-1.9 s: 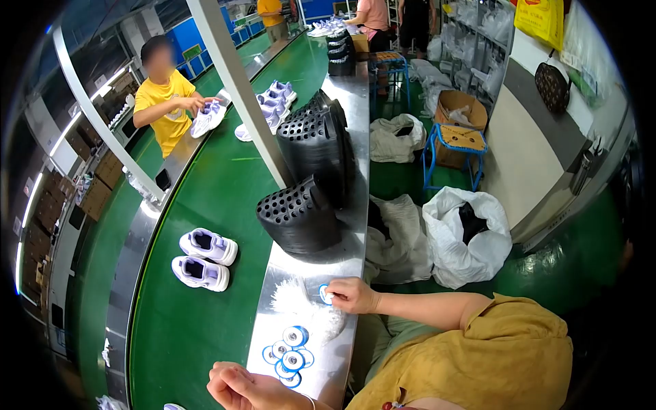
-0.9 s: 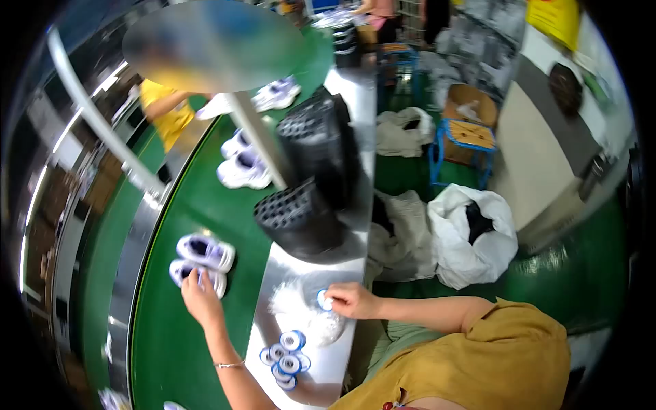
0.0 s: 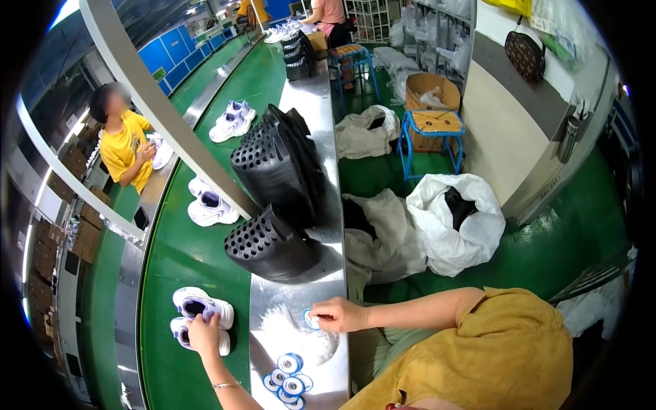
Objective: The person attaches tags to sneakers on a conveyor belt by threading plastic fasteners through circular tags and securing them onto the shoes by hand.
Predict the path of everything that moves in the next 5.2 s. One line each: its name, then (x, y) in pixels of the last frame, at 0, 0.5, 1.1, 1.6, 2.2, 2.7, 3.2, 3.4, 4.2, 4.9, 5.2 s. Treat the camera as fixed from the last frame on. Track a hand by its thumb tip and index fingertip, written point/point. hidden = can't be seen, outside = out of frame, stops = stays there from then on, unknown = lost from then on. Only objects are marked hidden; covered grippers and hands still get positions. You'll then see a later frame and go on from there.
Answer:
white and purple sneaker: (195, 335) (209, 350) (204, 361) (195, 365) (186, 381) (192, 373) (200, 373) (199, 375) (192, 384) (190, 390) (188, 393)
white and purple sneaker: (203, 306) (210, 322) (202, 344) stops
round blue and white tag: (312, 319) (295, 328) hidden hidden hidden hidden hidden hidden hidden hidden hidden
left hand: (217, 316)/(203, 319) (220, 350)/(199, 346) (219, 362)/(225, 364) (219, 371)/(219, 368) (218, 375)/(221, 373) (221, 378)/(222, 374) (217, 382)/(219, 380) (213, 387)/(215, 386) (209, 384)/(214, 385) (209, 388)/(214, 389) (206, 394)/(210, 395)
right hand: (318, 320)/(313, 317) (297, 321)/(289, 319) (230, 351)/(226, 348) (222, 347)/(220, 346) (225, 357)/(224, 357) (230, 372)/(229, 371) (226, 376)/(225, 374) (220, 375)/(217, 371) (210, 376)/(210, 376) (212, 383)/(212, 384) (209, 390)/(208, 388)

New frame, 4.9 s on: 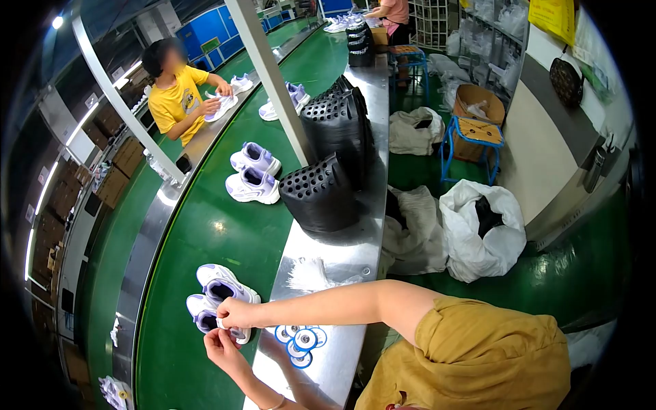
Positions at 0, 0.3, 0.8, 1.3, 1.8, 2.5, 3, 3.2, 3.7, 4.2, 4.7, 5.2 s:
white and purple sneaker: (208, 316) (207, 318) (205, 320) (204, 322) (205, 327) (203, 329) (211, 349) stops
left hand: (219, 329)/(223, 332) (213, 336)/(217, 337) (215, 341)/(209, 336) (217, 343)/(207, 337) (219, 346)/(207, 338) (221, 350)/(206, 339) (219, 347)/(220, 346) (209, 349)/(210, 348) (214, 348)/(214, 349) (267, 318)/(260, 309) (343, 292)/(331, 282) (302, 305)/(289, 295)
right hand: (223, 326)/(222, 327) (218, 332)/(217, 331) (216, 338)/(214, 334) (217, 342)/(215, 337) (218, 344)/(217, 340) (222, 353)/(221, 346) (215, 332)/(209, 330) (244, 274)/(242, 269) (306, 252)/(306, 248) (299, 258)/(296, 257) (289, 240)/(289, 238) (293, 227)/(291, 228)

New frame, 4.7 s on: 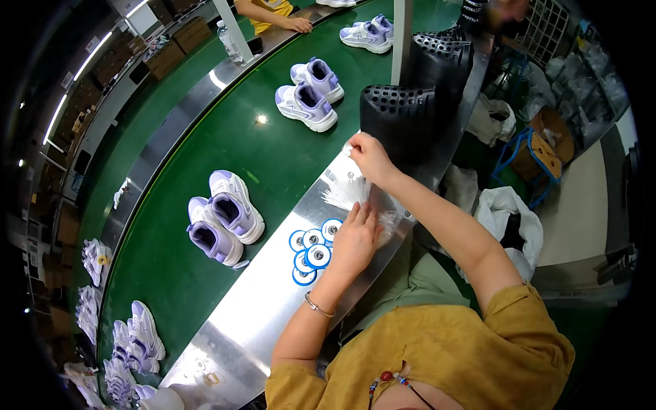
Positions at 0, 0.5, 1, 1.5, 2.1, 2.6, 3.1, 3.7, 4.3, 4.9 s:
round blue and white tag: hidden (335, 229) (329, 228) (327, 214) (332, 199) (336, 195) hidden hidden hidden hidden
left hand: (380, 227)/(374, 210) (334, 222)/(326, 205) (334, 228)/(325, 224) (324, 211)/(324, 213) (323, 190)/(331, 195) (332, 183)/(335, 180) (334, 155)/(333, 154) (324, 113)/(322, 113) (311, 123)/(313, 125) (302, 124)/(303, 126)
right hand: (348, 150)/(348, 148) (370, 134)/(366, 134) (363, 184)/(360, 179) (348, 205)/(349, 200) (346, 188)/(346, 182) (346, 183)/(342, 176) (348, 159)/(346, 159) (357, 125)/(356, 125) (336, 118)/(333, 115) (329, 119)/(326, 114)

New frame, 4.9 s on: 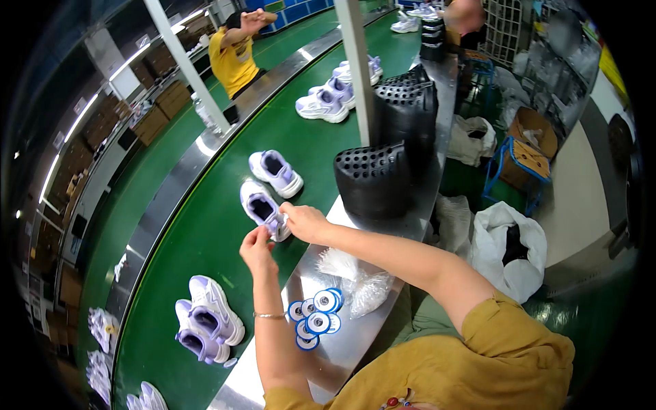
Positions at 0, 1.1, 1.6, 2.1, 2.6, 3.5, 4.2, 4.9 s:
white and purple sneaker: (263, 209) (265, 208) (264, 208) (262, 212) (256, 232) stops
left hand: (262, 226)/(264, 227) (266, 221)/(270, 218) (270, 224)/(265, 212) (269, 229)/(262, 218) (251, 239)/(254, 240) (361, 275)/(359, 258) stops
right hand: (288, 217)/(284, 211) (273, 216)/(275, 213) (270, 224)/(272, 221) (271, 230)/(272, 225) (299, 218)/(300, 217) (332, 238)/(331, 236) (312, 218)/(315, 216) (314, 230)/(317, 234)

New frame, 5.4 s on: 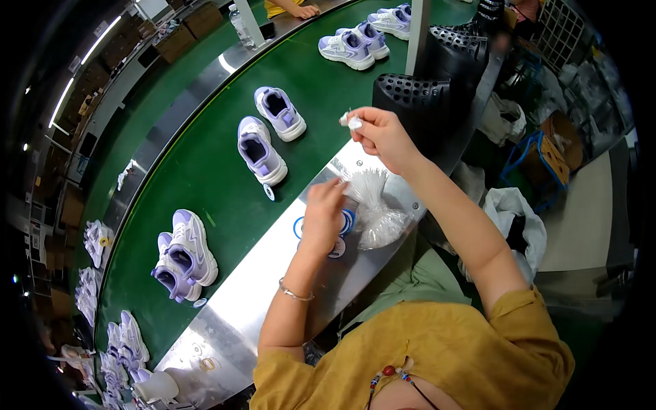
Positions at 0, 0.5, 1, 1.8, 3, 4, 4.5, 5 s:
white and purple sneaker: (261, 151) (261, 151) (261, 151) (261, 151) (261, 144) (284, 116) stops
round blue and white tag: (342, 220) (336, 215) (331, 206) (337, 173) (387, 150) (401, 147) (374, 164) (374, 181)
left hand: (339, 203)/(338, 185) (337, 218)/(329, 212) (327, 201)/(325, 203) (323, 168)/(331, 174) (267, 165)/(256, 161) (354, 158)/(352, 155) (371, 169)/(368, 164) (368, 175)/(368, 168)
right hand: (354, 120)/(346, 123) (358, 171)/(355, 168) (351, 198)/(351, 197) (349, 169)/(347, 165) (388, 154)/(387, 155) (400, 160)/(398, 155) (366, 184)/(366, 182) (371, 192)/(365, 190)

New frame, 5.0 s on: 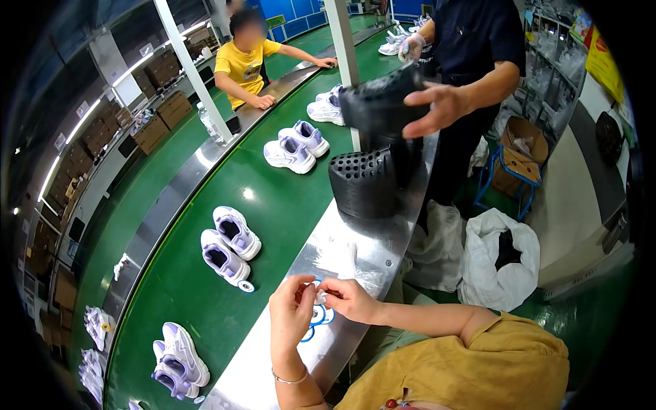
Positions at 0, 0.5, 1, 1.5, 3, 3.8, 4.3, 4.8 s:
round blue and white tag: (318, 292) (330, 309) (335, 319) (336, 318) (338, 313) (339, 309) stops
left hand: (313, 287)/(312, 280) (294, 275)/(291, 278) (290, 268)/(289, 279) unknown
right hand: (322, 297)/(317, 296) (332, 313)/(329, 309) (344, 328)/(340, 324) (345, 325)/(342, 321) (345, 319)/(343, 314) (346, 316)/(344, 311) unknown

